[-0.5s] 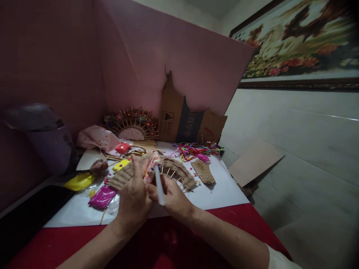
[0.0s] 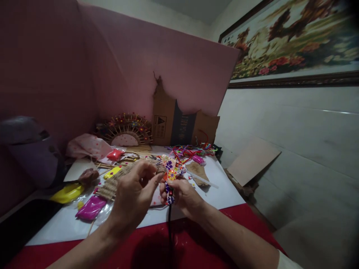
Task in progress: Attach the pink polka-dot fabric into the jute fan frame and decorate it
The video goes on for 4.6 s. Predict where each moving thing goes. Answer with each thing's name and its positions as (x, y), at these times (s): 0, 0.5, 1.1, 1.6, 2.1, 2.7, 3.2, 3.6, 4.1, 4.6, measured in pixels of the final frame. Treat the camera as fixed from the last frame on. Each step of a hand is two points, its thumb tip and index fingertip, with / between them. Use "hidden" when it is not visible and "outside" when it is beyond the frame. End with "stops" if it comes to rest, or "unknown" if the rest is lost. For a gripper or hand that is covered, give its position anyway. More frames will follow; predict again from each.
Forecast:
floral-patterned hot glue gun: (172, 174) (175, 176) (175, 177) (174, 176) (175, 175) (174, 178) (173, 179) (172, 179) (169, 182) (169, 182)
left hand: (160, 174)/(156, 170) (153, 174)/(151, 194) (158, 178)/(156, 191) (162, 191)/(171, 178) (155, 196)/(173, 177) (153, 198)/(172, 175) (153, 197)/(171, 174) (157, 197)/(169, 170) (153, 177)/(153, 181) (150, 179)/(146, 196)
right hand: (168, 182)/(163, 183) (171, 185)/(166, 184) (171, 186)/(165, 187) (165, 195)/(166, 199) (167, 196)/(169, 201) (165, 203)/(167, 202) (164, 202)/(165, 198) (163, 200)/(164, 198) (163, 201)/(161, 196) (162, 199)/(162, 203)

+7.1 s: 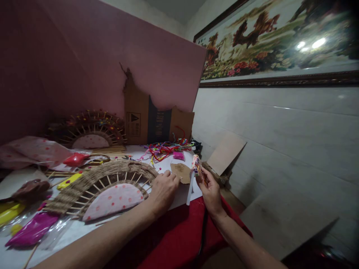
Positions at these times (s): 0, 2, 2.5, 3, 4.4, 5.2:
floral-patterned hot glue gun: (196, 165) hidden hidden hidden (216, 163) (189, 173)
small brown cardboard scrap: (182, 173) (187, 176) (186, 158) hidden (176, 175) (176, 175)
left hand: (175, 184)/(177, 184) (179, 166)/(179, 161) (179, 155)/(177, 153) unknown

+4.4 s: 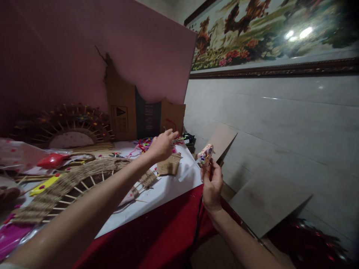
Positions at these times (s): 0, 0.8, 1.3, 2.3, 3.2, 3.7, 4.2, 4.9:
floral-patterned hot glue gun: (206, 155) (179, 168) (175, 171) (174, 175) stops
left hand: (172, 147)/(179, 135) (137, 166)/(142, 163) (153, 181)/(155, 183) (130, 174)/(128, 185) outside unknown
right hand: (204, 167)/(210, 157) (180, 175)/(180, 165) (177, 174)/(176, 168) (191, 166)/(187, 168) (135, 177)/(124, 176) (151, 172)/(143, 171) (154, 171)/(147, 170) (170, 140)/(171, 142)

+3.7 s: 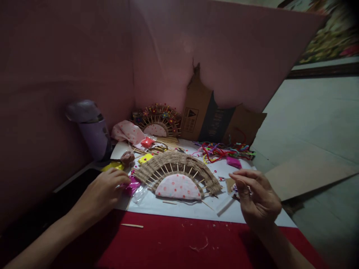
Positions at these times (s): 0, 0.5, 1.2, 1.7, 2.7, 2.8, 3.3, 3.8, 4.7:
bunch of colorful pipe cleaners: (221, 152) (221, 152) (221, 152) (221, 152) (214, 148) (213, 147) (214, 139) (213, 145) (212, 132)
right hand: (237, 181)/(231, 177) (238, 181)/(232, 177) (246, 150)/(245, 153) (230, 150)/(227, 149) (219, 145)/(218, 145) (221, 142)/(220, 141) (223, 137)/(222, 136) (201, 138)/(200, 138) (205, 118)/(202, 118)

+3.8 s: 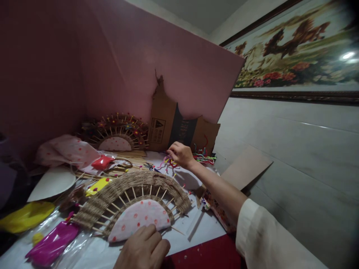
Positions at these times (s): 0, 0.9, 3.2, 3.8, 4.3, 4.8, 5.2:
bunch of colorful pipe cleaners: (181, 160) (179, 145) (182, 159) stops
purple pipe cleaner: hidden hidden hidden (212, 168) (190, 190) (200, 188) (199, 183)
left hand: (165, 244)/(162, 258) (166, 247)/(161, 262) (171, 247)/(160, 262) (157, 230)/(157, 243) (155, 221)/(151, 235) (162, 232)/(153, 261) outside
right hand: (169, 151)/(169, 152) (172, 131)/(170, 130) unknown

